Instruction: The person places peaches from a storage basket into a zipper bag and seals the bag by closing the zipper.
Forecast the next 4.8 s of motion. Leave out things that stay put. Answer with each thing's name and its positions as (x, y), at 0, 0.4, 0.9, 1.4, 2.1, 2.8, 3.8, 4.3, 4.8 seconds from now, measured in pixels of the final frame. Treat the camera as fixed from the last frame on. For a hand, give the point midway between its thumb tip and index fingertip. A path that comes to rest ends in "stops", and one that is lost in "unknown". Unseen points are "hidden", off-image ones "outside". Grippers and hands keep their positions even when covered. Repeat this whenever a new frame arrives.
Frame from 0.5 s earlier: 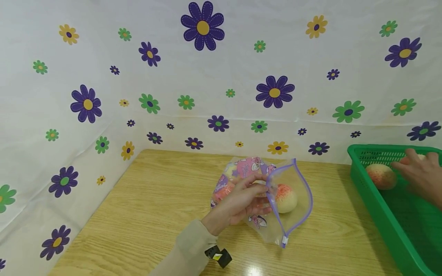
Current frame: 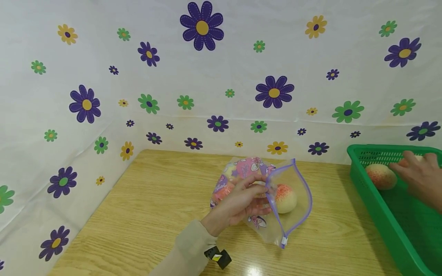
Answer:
yellow and red peach: (414, 164) (411, 163) (411, 164) (416, 161) (411, 159) (405, 161) (391, 163) (384, 165) (376, 167)
right hand: (385, 173) (385, 171) (386, 172) (388, 168) (385, 168) (379, 168) (367, 175) (360, 176) (353, 178)

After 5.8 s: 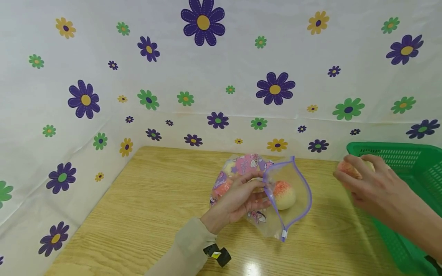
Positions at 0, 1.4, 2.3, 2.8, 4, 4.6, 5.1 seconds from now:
yellow and red peach: (354, 169) (312, 185) (298, 196) (288, 196) (279, 197) (276, 197) (268, 197)
left hand: (257, 177) (256, 179) (254, 178) (254, 176) (246, 171) (245, 170) (241, 160)
right hand: (330, 181) (294, 194) (280, 201) (274, 198) (268, 197) (279, 201) (294, 190)

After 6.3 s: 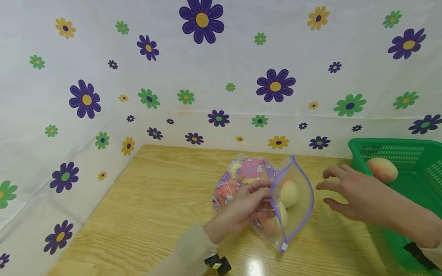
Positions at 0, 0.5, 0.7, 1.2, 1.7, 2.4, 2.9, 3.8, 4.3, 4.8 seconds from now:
left hand: (265, 186) (264, 182) (263, 181) (263, 178) (265, 177) (257, 175) stops
right hand: (308, 195) (328, 181) (334, 178) (342, 172) (343, 167) (356, 166) (364, 169) (364, 169) (367, 170) (372, 170)

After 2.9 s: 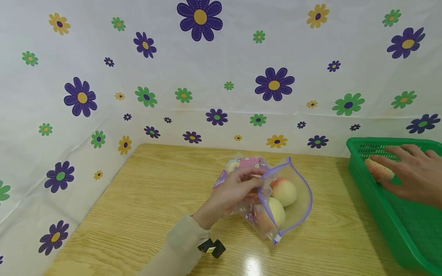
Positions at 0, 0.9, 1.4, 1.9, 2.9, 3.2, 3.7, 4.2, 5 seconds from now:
yellow and red peach: (380, 169) (380, 169) (379, 169) (383, 172) (394, 170) (397, 168) (402, 165) (401, 164) (404, 163)
right hand: (362, 168) (362, 168) (365, 169) (369, 169) (372, 170) (376, 170) (376, 172) (377, 167) (382, 166)

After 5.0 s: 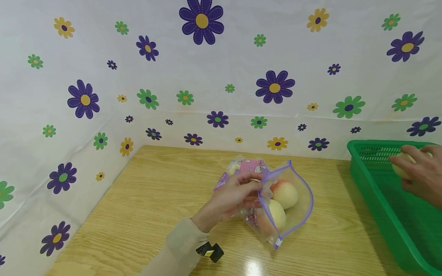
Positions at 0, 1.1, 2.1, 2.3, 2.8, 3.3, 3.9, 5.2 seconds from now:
yellow and red peach: (405, 165) (395, 164) (379, 167) (375, 168) (372, 170) (367, 170) (359, 172) (338, 177)
right hand: (383, 169) (373, 167) (358, 171) (353, 174) (351, 175) (339, 172) (332, 174) (315, 181)

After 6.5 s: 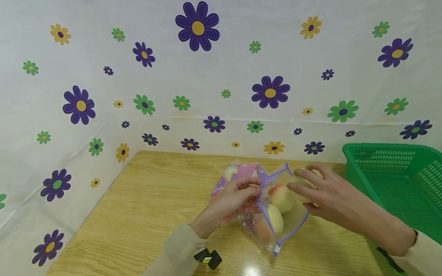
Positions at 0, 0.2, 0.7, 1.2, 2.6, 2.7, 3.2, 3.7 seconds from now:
yellow and red peach: (305, 186) (301, 188) (293, 192) (287, 184) (270, 184) (270, 184) (268, 182) (266, 181)
left hand: (253, 184) (253, 183) (254, 178) (256, 178) (262, 173) (262, 173) (268, 176) (259, 182)
right hand: (286, 192) (282, 192) (276, 195) (274, 183) (271, 188) (271, 188) (275, 189) (301, 167)

